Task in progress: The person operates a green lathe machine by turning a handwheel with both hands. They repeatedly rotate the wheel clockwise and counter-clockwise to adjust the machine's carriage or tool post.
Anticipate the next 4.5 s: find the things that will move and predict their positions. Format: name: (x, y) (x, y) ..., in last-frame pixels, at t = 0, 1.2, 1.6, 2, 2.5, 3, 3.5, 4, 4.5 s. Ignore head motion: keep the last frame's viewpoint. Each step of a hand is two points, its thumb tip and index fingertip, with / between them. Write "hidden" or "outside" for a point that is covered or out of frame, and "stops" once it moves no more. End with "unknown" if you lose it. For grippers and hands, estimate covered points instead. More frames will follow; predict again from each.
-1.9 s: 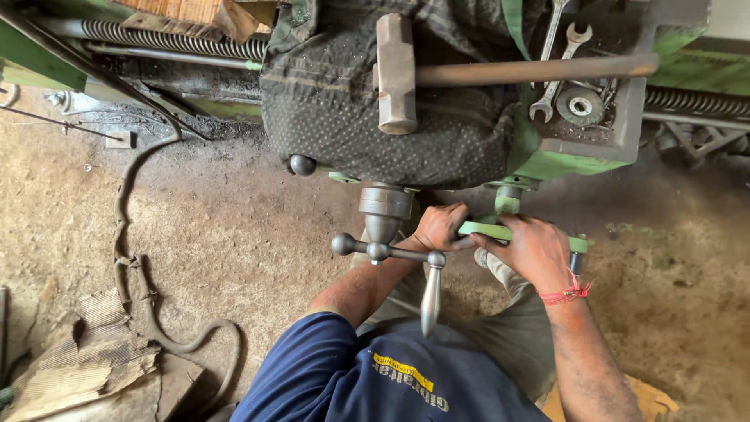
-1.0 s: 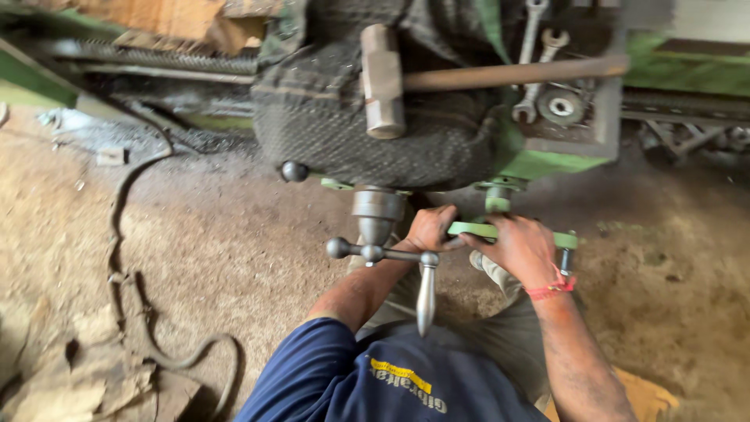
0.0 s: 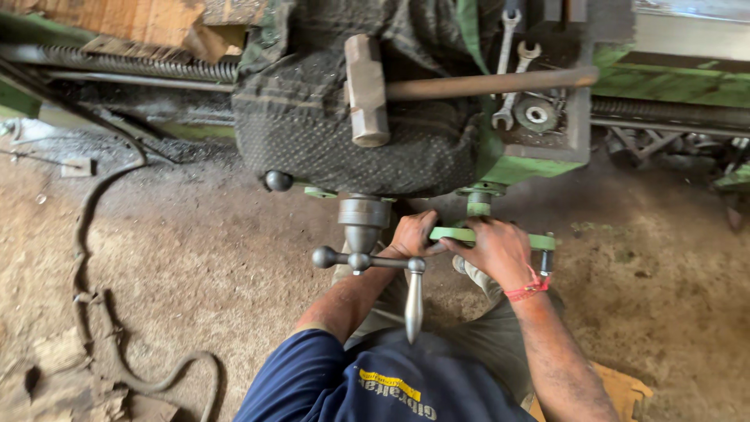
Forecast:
left hand: (448, 242)/(433, 223) (445, 245)/(430, 225) (442, 244)/(431, 222) (442, 247)/(429, 225) (441, 244)/(424, 228) (439, 244)/(429, 214) (442, 242)/(450, 219) (441, 239)/(444, 225) (438, 238)/(440, 226)
right hand: (442, 242)/(464, 229) (439, 245)/(460, 231) (437, 245)/(460, 232) (435, 247)/(459, 235) (476, 256)/(492, 231) (468, 251)/(498, 245) (465, 250)/(494, 231) (459, 252)/(495, 234) (454, 257)/(492, 231)

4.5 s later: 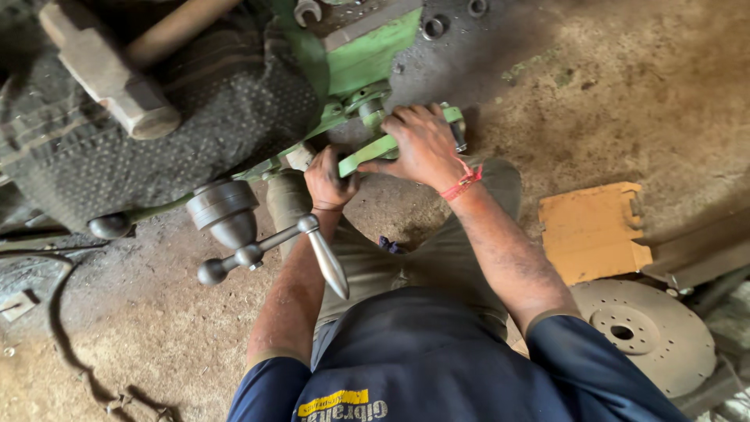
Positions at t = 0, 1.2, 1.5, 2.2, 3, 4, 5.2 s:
green handwheel: (398, 141) (390, 145) (390, 145) (398, 142) (395, 145) (391, 157) (391, 137)
left hand: (351, 164)/(344, 152) (353, 166)/(343, 154) (352, 167)/(343, 155) (353, 169)/(340, 155) (350, 173)/(336, 159) (309, 246)/(305, 243) (298, 223)/(277, 217)

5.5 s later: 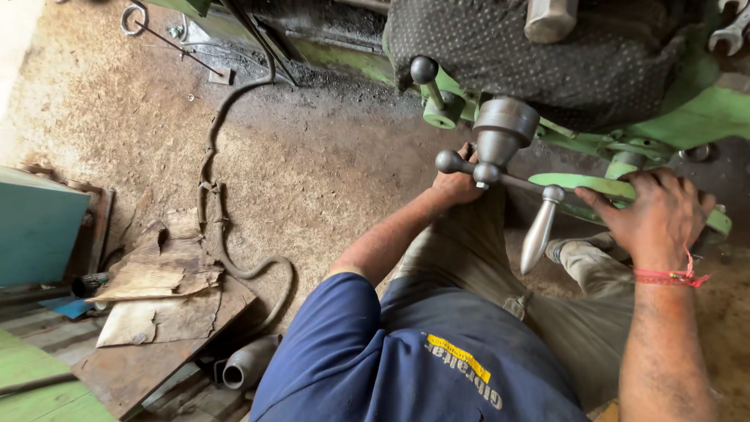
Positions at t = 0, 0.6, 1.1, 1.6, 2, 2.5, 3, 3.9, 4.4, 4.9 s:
green handwheel: (627, 197) (647, 207) (650, 204) (644, 200) (627, 199) stops
left hand: (492, 181)/(489, 143) (565, 212)/(571, 170) (580, 198)/(580, 172) (580, 197)/(577, 172) (561, 195)/(560, 176) (553, 192)/(549, 176) stops
right hand: (584, 202)/(632, 188) (575, 195)/(622, 182) (585, 195)/(625, 175) (626, 202)/(666, 186) (610, 203)/(654, 191) (595, 204)/(646, 189) (592, 203)/(644, 187) (589, 203)/(642, 189) (586, 203)/(641, 187) (586, 199)/(636, 183)

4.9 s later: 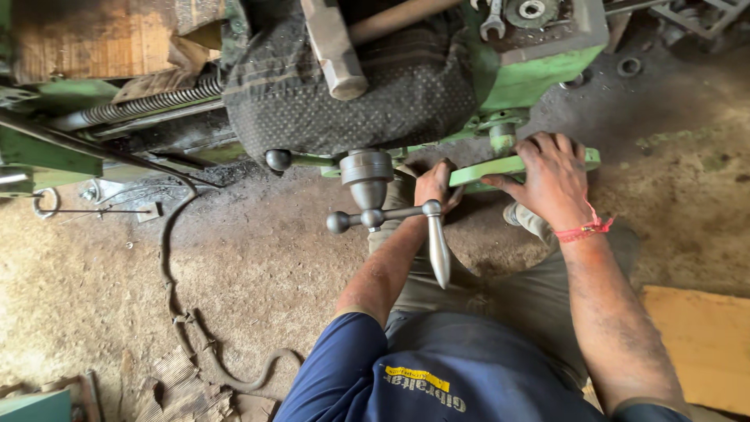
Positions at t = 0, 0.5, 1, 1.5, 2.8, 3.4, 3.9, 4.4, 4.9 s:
left hand: (464, 183)/(452, 170) (467, 180)/(453, 165) (469, 177)/(456, 168) (469, 180)/(456, 168) (476, 187)/(468, 160) (471, 183)/(462, 166) (464, 184)/(453, 174) stops

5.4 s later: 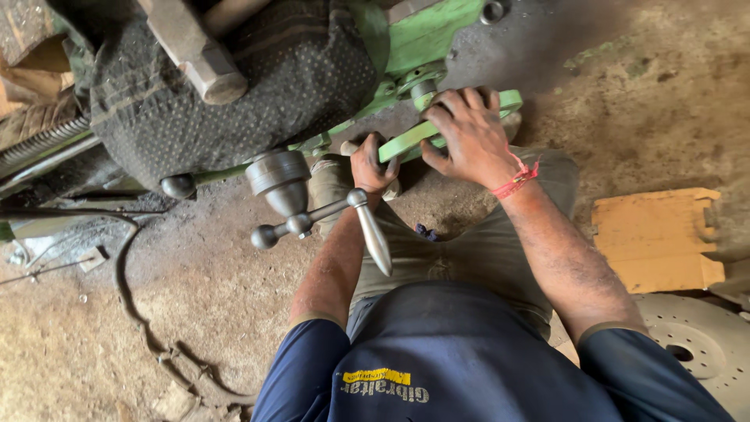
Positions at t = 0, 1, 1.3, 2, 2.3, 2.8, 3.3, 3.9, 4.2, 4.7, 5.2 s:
left hand: (396, 153)/(382, 144) (396, 151)/(381, 147) (396, 151)/(382, 146) (395, 154)/(380, 147) (395, 155)/(379, 148) (398, 160)/(383, 139) (405, 152)/(395, 135) (412, 148)/(396, 138) (412, 145)/(395, 137) (411, 147)/(395, 139) (403, 154)/(396, 120)
right hand: (423, 147)/(431, 117) (406, 155)/(429, 118) (405, 154)/(426, 117) (403, 156)/(425, 120) (403, 157)/(424, 121) (399, 158)/(416, 123) (399, 161)/(411, 124) (435, 141)/(465, 100) (423, 153)/(453, 104) (434, 180)/(429, 107) (431, 183)/(432, 104)

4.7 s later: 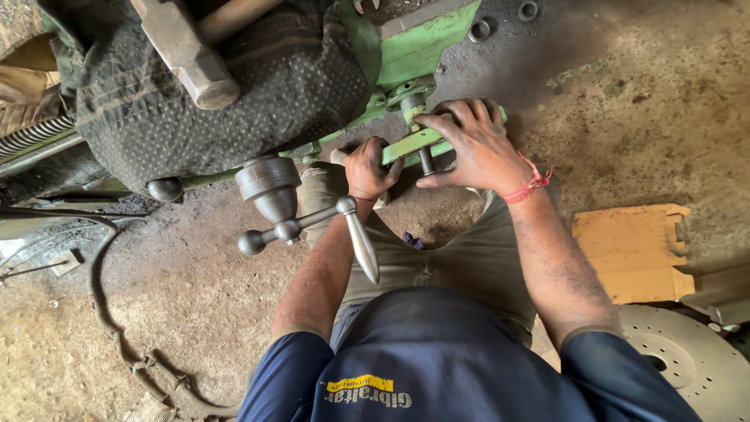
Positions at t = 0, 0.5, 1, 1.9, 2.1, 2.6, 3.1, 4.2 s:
left hand: (399, 157)/(384, 150) (392, 164)/(385, 131) (417, 118)/(406, 133) (417, 123)/(413, 127) (415, 120)/(411, 123) (413, 121)/(413, 123) (412, 121)/(411, 128) (405, 125)/(405, 127)
right hand: (421, 191)/(418, 120) (419, 193)/(421, 117) (422, 191)/(428, 110) (419, 190)/(427, 110) (419, 190)/(425, 110) (415, 192)/(424, 106) (424, 191)/(447, 174) (435, 181)/(422, 203)

